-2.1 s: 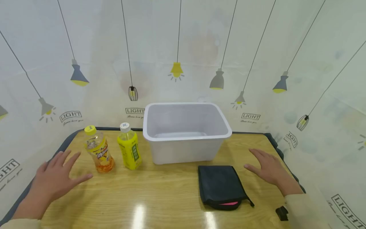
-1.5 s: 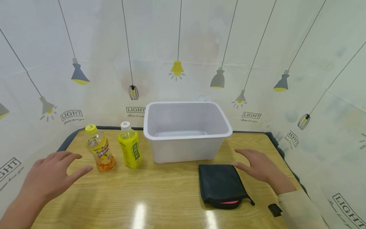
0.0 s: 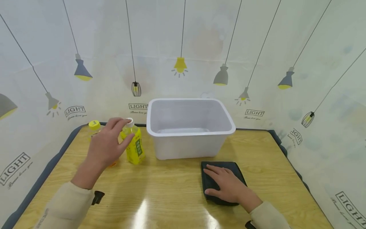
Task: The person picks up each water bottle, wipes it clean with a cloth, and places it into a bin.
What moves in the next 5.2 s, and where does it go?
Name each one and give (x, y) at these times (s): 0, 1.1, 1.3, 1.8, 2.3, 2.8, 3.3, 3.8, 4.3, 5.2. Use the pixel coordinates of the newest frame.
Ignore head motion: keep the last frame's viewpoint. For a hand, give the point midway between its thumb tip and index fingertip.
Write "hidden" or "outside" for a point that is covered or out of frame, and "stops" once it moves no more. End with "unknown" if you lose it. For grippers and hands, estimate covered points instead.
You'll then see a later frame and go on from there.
yellow bottle with white cap: (133, 143) (134, 143) (134, 144) (141, 152) (161, 161) (175, 164) (175, 164) (173, 164) (179, 166) (182, 167)
dark grey folded cloth: (224, 183) (224, 183) (224, 183) (223, 179) (215, 170) (206, 167) (196, 164) (188, 166) (194, 167) (195, 166)
left hand: (136, 127) (136, 121) (137, 122) (147, 129) (169, 138) (184, 140) (180, 141) (180, 142) (186, 144) (190, 144)
right hand: (204, 177) (205, 183) (205, 182) (209, 173) (211, 159) unknown

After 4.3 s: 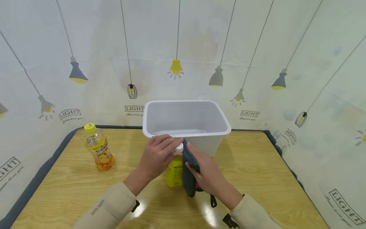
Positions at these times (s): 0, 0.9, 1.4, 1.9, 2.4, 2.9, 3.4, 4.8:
dark grey folded cloth: (190, 167) (192, 167) (198, 175) (203, 176) (197, 176) (195, 167) (191, 166) (195, 176)
right hand: (187, 152) (193, 160) (192, 170) (191, 178) (190, 167) (192, 154) (191, 157) (188, 167)

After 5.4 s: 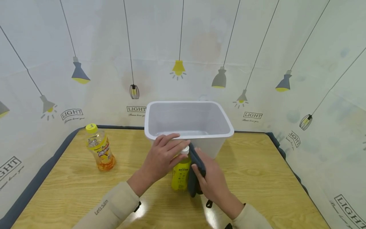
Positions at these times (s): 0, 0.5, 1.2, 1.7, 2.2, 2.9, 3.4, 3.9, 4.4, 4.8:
dark grey folded cloth: (196, 169) (192, 169) (192, 176) (202, 178) (198, 178) (200, 171) (199, 170) (193, 169) (192, 168) (192, 174)
right hand: (193, 154) (190, 155) (190, 167) (190, 179) (196, 169) (202, 158) (198, 155) (189, 152) (190, 154) (190, 165)

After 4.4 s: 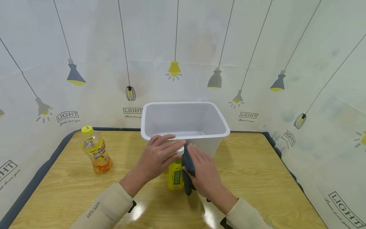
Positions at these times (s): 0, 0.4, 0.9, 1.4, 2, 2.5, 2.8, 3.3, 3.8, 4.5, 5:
dark grey folded cloth: (188, 169) (189, 174) (198, 177) (192, 178) (192, 169) (188, 167) (189, 169) (189, 175) (198, 177) (192, 174) (189, 169)
right hand: (186, 154) (187, 165) (189, 181) (187, 169) (189, 154) (185, 151) (187, 154) (187, 165) (188, 178) (186, 163) (186, 153)

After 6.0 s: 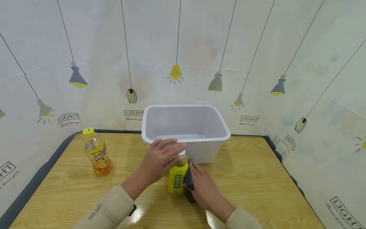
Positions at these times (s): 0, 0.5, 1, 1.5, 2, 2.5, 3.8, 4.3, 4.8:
dark grey folded cloth: (190, 181) (198, 180) (197, 182) (198, 176) (199, 175) (198, 171) (192, 173) (199, 180) (199, 180)
right hand: (187, 171) (188, 181) (191, 178) (199, 164) (201, 161) (198, 156) (190, 163) (191, 183) (188, 179)

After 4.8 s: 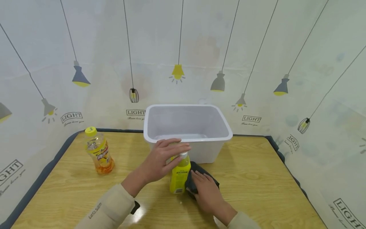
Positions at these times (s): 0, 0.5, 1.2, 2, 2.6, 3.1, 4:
dark grey folded cloth: (201, 180) (195, 177) (191, 173) (192, 181) (201, 180) (195, 177) (190, 172)
right hand: (190, 179) (189, 166) (188, 156) (189, 172) (190, 180) (191, 163) (189, 156)

